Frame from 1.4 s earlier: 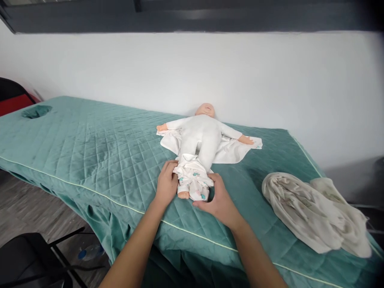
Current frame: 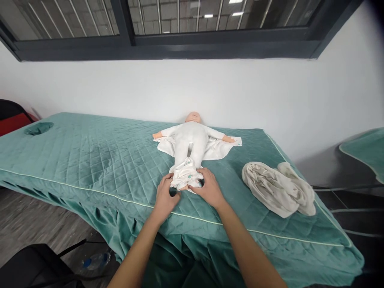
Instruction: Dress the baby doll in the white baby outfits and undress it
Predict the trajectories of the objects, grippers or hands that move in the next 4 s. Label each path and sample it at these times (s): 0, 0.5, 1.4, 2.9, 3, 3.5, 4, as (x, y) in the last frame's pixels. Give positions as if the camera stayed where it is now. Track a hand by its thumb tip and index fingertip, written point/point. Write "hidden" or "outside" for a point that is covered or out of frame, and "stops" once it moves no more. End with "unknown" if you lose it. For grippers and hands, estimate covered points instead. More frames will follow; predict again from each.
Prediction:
white baby pants with teal print: (186, 175) (187, 177) (196, 184) (224, 173) (223, 127) (206, 132) (165, 181)
left hand: (178, 191)/(178, 181) (183, 185)/(177, 185) unknown
right hand: (190, 184)/(195, 173) (191, 185)/(195, 176) (229, 191)/(223, 176) unknown

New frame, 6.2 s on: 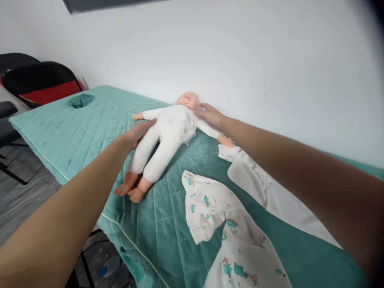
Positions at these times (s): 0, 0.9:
baby doll: (172, 128) (200, 172)
white baby pants with teal print: (231, 228) outside
white baby shirt: (273, 194) outside
left hand: (158, 120)/(160, 127) outside
right hand: (198, 115)/(203, 111) outside

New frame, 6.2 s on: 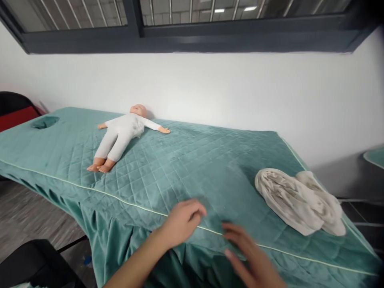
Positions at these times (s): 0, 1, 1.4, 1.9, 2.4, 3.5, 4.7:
cream baby wrap shirt with faint print: (288, 200) (193, 167) (200, 168) (200, 172) (201, 171) (201, 169) (208, 171)
crumpled cream baby pants: (327, 204) hidden hidden hidden hidden (229, 167) (289, 181)
left hand: (197, 212)/(204, 216) (178, 160)/(177, 155) (176, 161)/(179, 156) (188, 162)/(185, 160) (189, 164)/(193, 167) (175, 162)/(178, 160) (181, 163)/(182, 161)
right hand: (235, 238)/(231, 225) (194, 155)/(194, 151) (217, 148)/(213, 150) (198, 170)/(197, 156) (198, 167)/(198, 159) (233, 152)/(239, 154) (282, 180)/(294, 173)

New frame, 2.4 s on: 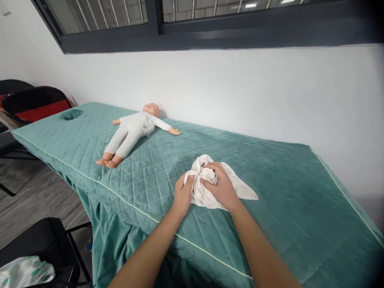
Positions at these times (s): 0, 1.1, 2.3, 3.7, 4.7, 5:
cream baby wrap shirt with faint print: (205, 184) (205, 182) (213, 186) (213, 187) (251, 165) (250, 174)
crumpled cream baby pants: hidden (240, 183) (320, 213) (332, 220) (340, 233) (340, 233)
left hand: (193, 173)/(197, 176) (178, 168)/(183, 166) (184, 170)/(186, 168) (186, 173)/(184, 169) (181, 133)/(193, 123) (193, 134)/(191, 137)
right hand: (203, 178)/(205, 168) (247, 166)/(255, 170) (311, 211)/(329, 204) (319, 219)/(360, 216) (321, 135)/(288, 128) (370, 156)/(330, 148)

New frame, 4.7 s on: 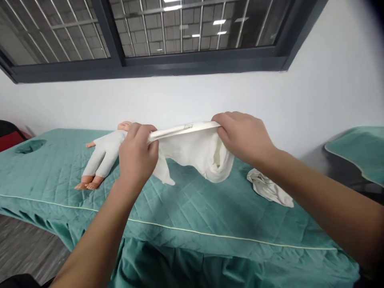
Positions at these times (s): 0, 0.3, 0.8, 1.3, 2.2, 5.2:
cream baby wrap shirt with faint print: (192, 149) (199, 156) (201, 182) (203, 182) (200, 181) (198, 166)
left hand: (151, 139)/(158, 132) (160, 139)/(160, 142) (184, 166)/(184, 165) (192, 167)/(186, 161) (180, 160)/(177, 161) unknown
right hand: (224, 126)/(214, 125) (251, 133)/(238, 133) (209, 158)/(205, 151) (197, 162)/(201, 156) (208, 156)/(212, 157) (201, 149)/(210, 148)

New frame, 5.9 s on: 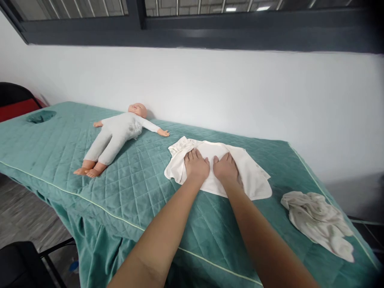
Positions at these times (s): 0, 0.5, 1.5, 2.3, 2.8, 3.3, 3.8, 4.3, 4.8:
cream baby wrap shirt with faint print: (214, 170) (216, 168) (219, 168) (217, 168) (219, 169) (220, 168) (223, 169) (219, 166) (220, 167)
left hand: (206, 157)/(196, 149) (208, 163)/(200, 154) (173, 153)/(169, 149) (160, 143)/(165, 142) (172, 156)/(173, 155) (179, 164)/(179, 166) (199, 178)/(200, 178) (168, 164)/(168, 163) (179, 172)/(186, 167)
right hand: (217, 156)/(229, 153) (213, 162)/(224, 157) (193, 152)/(199, 145) (194, 146)/(196, 142) (198, 149)/(199, 145) (202, 149)/(202, 144) (207, 149)/(207, 144) (195, 143)/(195, 135) (192, 150)/(189, 145)

